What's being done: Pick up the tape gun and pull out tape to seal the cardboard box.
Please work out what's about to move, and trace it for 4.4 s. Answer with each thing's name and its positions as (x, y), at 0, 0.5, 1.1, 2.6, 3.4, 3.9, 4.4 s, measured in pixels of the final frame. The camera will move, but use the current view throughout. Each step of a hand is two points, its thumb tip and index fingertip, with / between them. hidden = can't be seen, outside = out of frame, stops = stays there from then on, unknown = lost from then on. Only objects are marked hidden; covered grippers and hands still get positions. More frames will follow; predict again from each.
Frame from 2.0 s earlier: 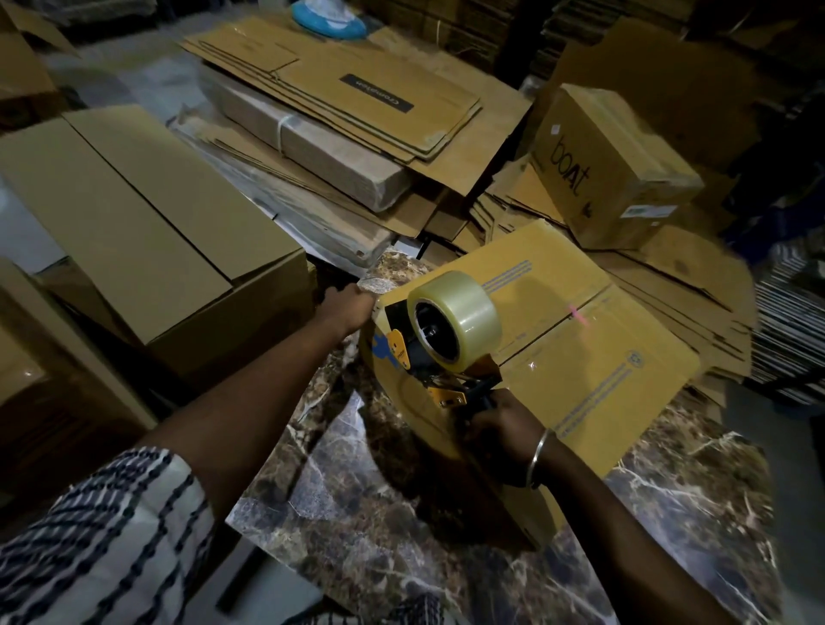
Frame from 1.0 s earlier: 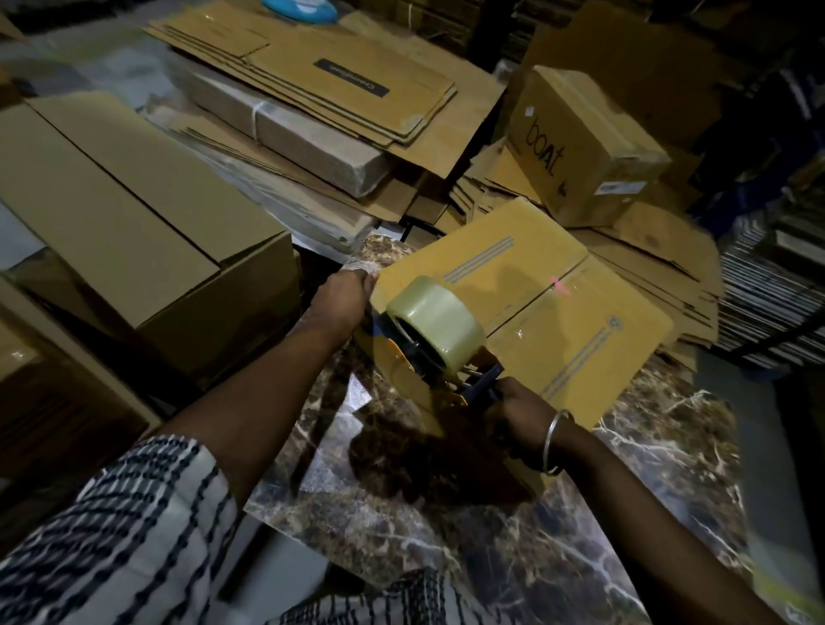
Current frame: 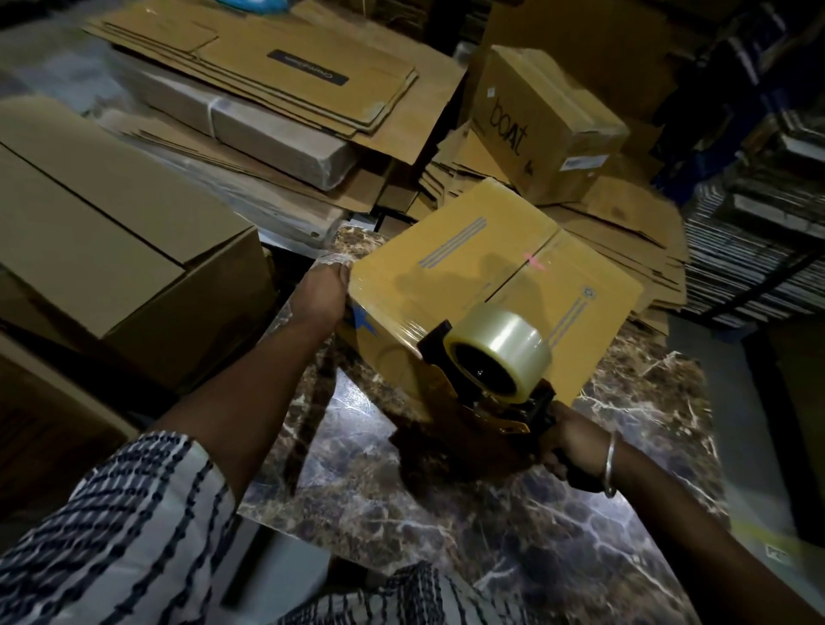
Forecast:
yellow and black tape gun with clear tape roll: (487, 383) (485, 383) (472, 361) (508, 394) (522, 386) (525, 385) (539, 406)
yellowish cardboard box with pink mark: (496, 290) (494, 290) (502, 280) (505, 280) (508, 260) stops
left hand: (344, 260)/(339, 288) (403, 326)/(411, 311) (393, 317)/(412, 284) (446, 358)/(462, 349) (462, 312)/(477, 306) (491, 348)/(493, 318) (473, 343)/(495, 335)
right hand: (537, 455)/(524, 443) (527, 455)/(522, 425) (516, 432)/(500, 409) (543, 480)/(532, 443) (566, 464)/(556, 445) (563, 456)/(550, 444) (584, 496)/(561, 472)

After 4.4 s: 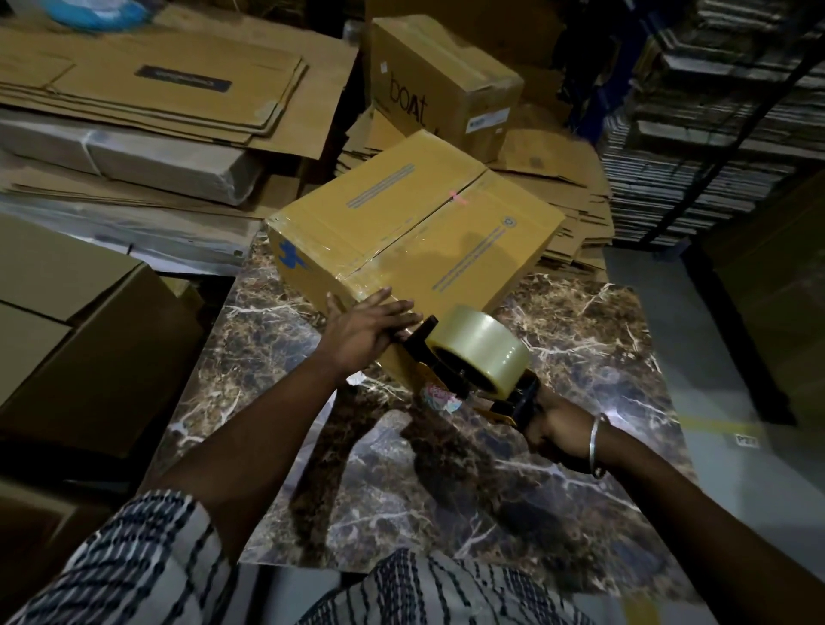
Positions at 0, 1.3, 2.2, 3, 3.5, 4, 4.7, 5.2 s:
yellow and black tape gun with clear tape roll: (473, 371) (517, 427) (503, 422) (505, 415) (501, 419) (502, 414) (603, 401) (618, 376)
yellowish cardboard box with pink mark: (412, 236) (430, 247) stops
left hand: (398, 327)/(418, 313) (466, 365)/(479, 365) (456, 371)/(466, 374) (458, 375)/(465, 366) (465, 371)/(476, 359) (466, 375)/(465, 372) (483, 362)/(500, 347) (471, 367)/(497, 298)
right hand: (526, 445)/(508, 428) (534, 513)/(530, 461) (525, 496)/(517, 445) (528, 472)/(515, 436) (519, 476)/(513, 435) (524, 460)/(519, 426) (604, 475)/(584, 463) (602, 450)/(586, 434)

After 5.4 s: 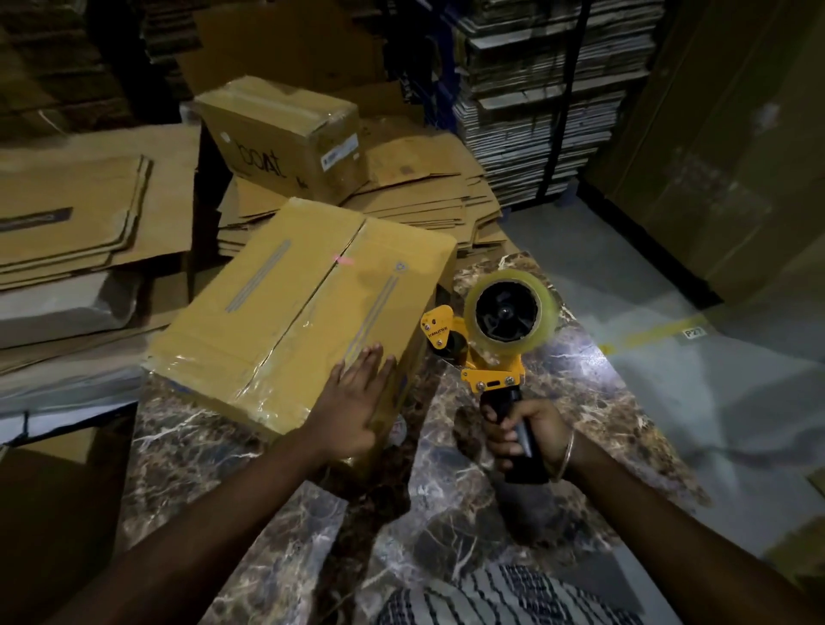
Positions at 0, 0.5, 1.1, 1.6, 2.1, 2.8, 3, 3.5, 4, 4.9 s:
yellow and black tape gun with clear tape roll: (496, 352) (447, 335) (370, 337) (370, 350) (355, 372) (368, 361) (360, 376) (358, 383) (368, 373) (360, 384)
yellowish cardboard box with pink mark: (304, 316) (291, 337) (299, 403) (292, 408) (290, 405) (293, 409) (290, 402) stops
left hand: (376, 432)/(387, 352) (336, 462)/(363, 383) (243, 616)/(302, 516) (283, 511)/(253, 456) (285, 536)/(269, 468) (278, 478)/(233, 465) (264, 412)/(290, 410) (276, 397)/(298, 402) (283, 410)/(311, 405) (302, 425)/(309, 424)
right hand: (504, 433)/(491, 420) (454, 422)/(448, 405) (383, 424)/(384, 406) (375, 431)/(378, 418) (378, 456)/(376, 439) (395, 439)/(384, 432) (395, 452)/(384, 444) (400, 459)/(388, 453) stops

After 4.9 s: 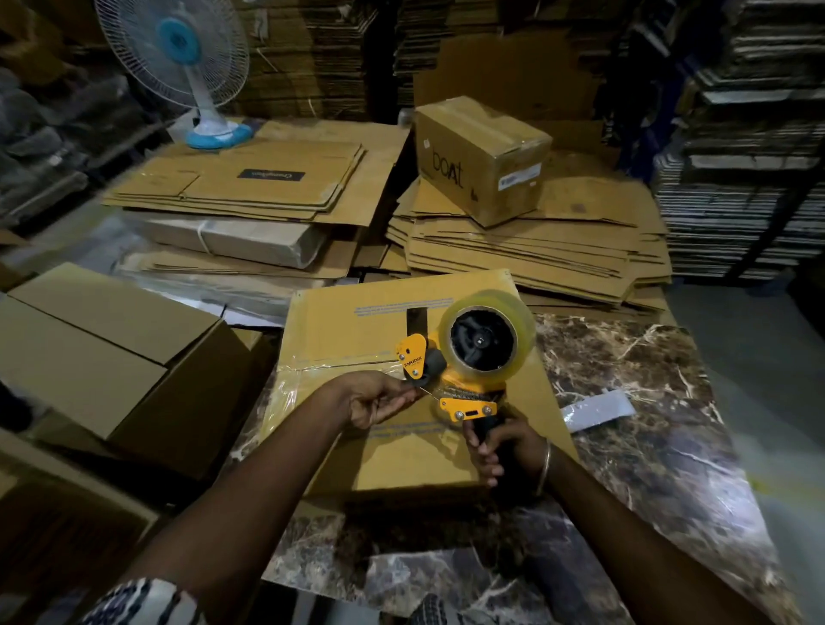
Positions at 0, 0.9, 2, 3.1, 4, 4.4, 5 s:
yellow and black tape gun with clear tape roll: (470, 378) (511, 353) (548, 315) (547, 311) (579, 369) (571, 346) (582, 374)
yellowish cardboard box with pink mark: (393, 374) (393, 374) (393, 374) (393, 374) (393, 374) (413, 371) (405, 364)
left hand: (408, 392)/(414, 394) (449, 318)/(456, 319) (515, 252)/(506, 258) (508, 263)/(495, 278) (524, 292)/(526, 291) (527, 304)/(520, 298) (517, 296)/(514, 288)
right hand: (479, 456)/(469, 445) (514, 428)/(520, 422) (536, 379)/(549, 370) (536, 371)/(554, 366) (577, 447)/(595, 443) (574, 420)/(594, 418) (591, 457)/(606, 460)

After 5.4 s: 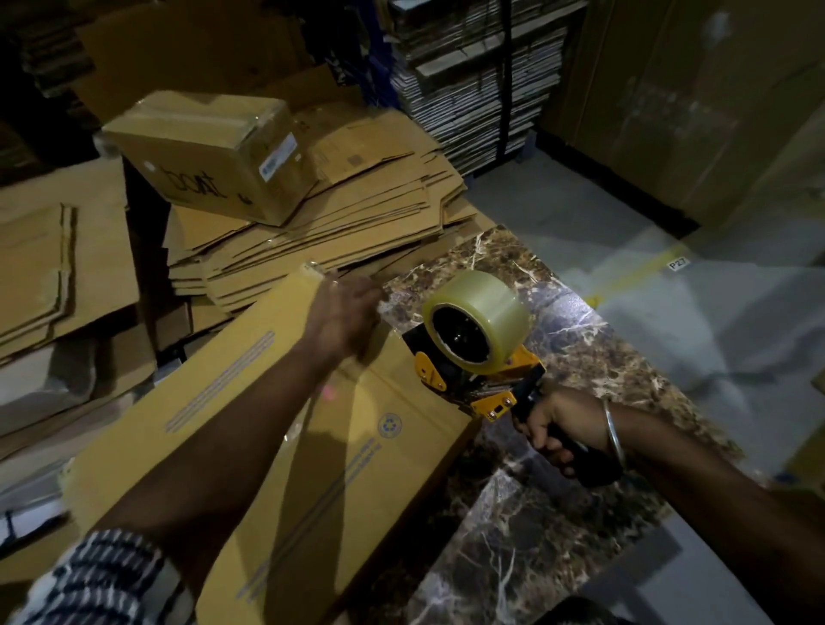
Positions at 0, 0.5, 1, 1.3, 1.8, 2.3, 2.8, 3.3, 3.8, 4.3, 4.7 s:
yellow and black tape gun with clear tape roll: (477, 363) (466, 353) (479, 356) (486, 357) (489, 358) (499, 367) (533, 402) (532, 404) (525, 404) (527, 401) (520, 390)
yellowish cardboard box with pink mark: (273, 445) (259, 439) (242, 436) (246, 438) (244, 440) (245, 439) (244, 442) (244, 434) (245, 433) (251, 432) (254, 434)
left hand: (376, 316)/(389, 295) (399, 330)/(400, 323) (384, 313)/(380, 311) (406, 336)/(412, 322) (417, 344)/(418, 339) (425, 361)/(428, 356) (455, 360)/(459, 349) (450, 368)/(461, 361) (441, 383)/(452, 370) (442, 381)/(454, 374) (462, 368)/(466, 367)
right hand: (542, 453)/(538, 433) (524, 428)/(532, 416) (538, 425)/(551, 413) (544, 430)/(558, 412) (544, 427)/(556, 412) (554, 434)/(558, 426) (583, 475)/(595, 467) (581, 476)/(565, 464) (561, 482)/(554, 468) (565, 480)/(557, 465) (565, 462)/(553, 439)

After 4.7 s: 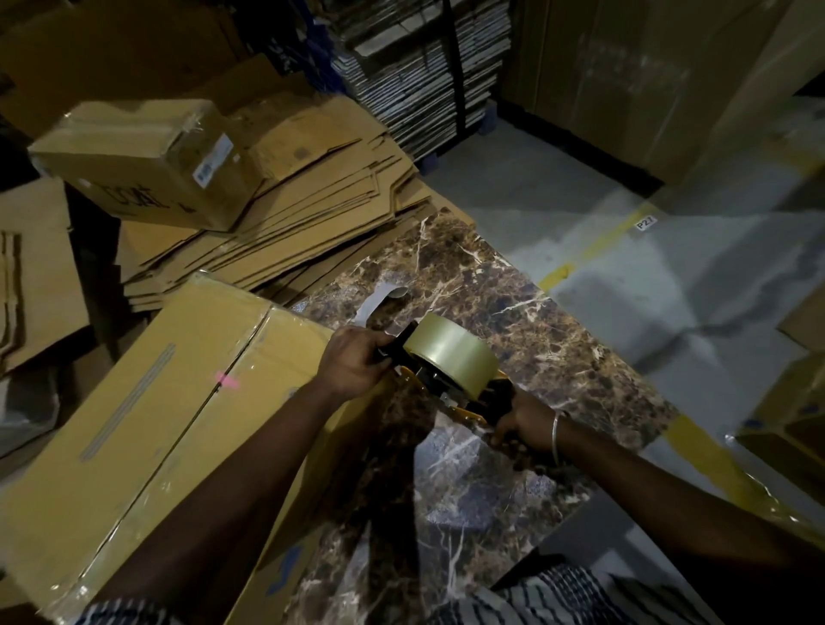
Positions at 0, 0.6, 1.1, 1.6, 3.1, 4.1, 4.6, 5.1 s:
yellow and black tape gun with clear tape roll: (449, 378) (483, 341) (472, 344) stops
yellowish cardboard box with pink mark: (175, 454) (177, 452) (178, 462) (179, 492) (225, 488) stops
left hand: (393, 362)/(396, 361) (390, 357)/(392, 356) (387, 361)/(381, 334) (398, 421)/(407, 375) (288, 420)/(293, 389) (265, 388)/(269, 357) (280, 336)/(276, 317) (276, 306)/(258, 277)
right hand: (499, 442)/(490, 420) (510, 374)/(521, 355) (501, 378)/(512, 363) (492, 389)/(516, 352) (300, 372)/(326, 348) (288, 373)/(295, 340) (290, 372)/(291, 338) (287, 370)/(294, 333)

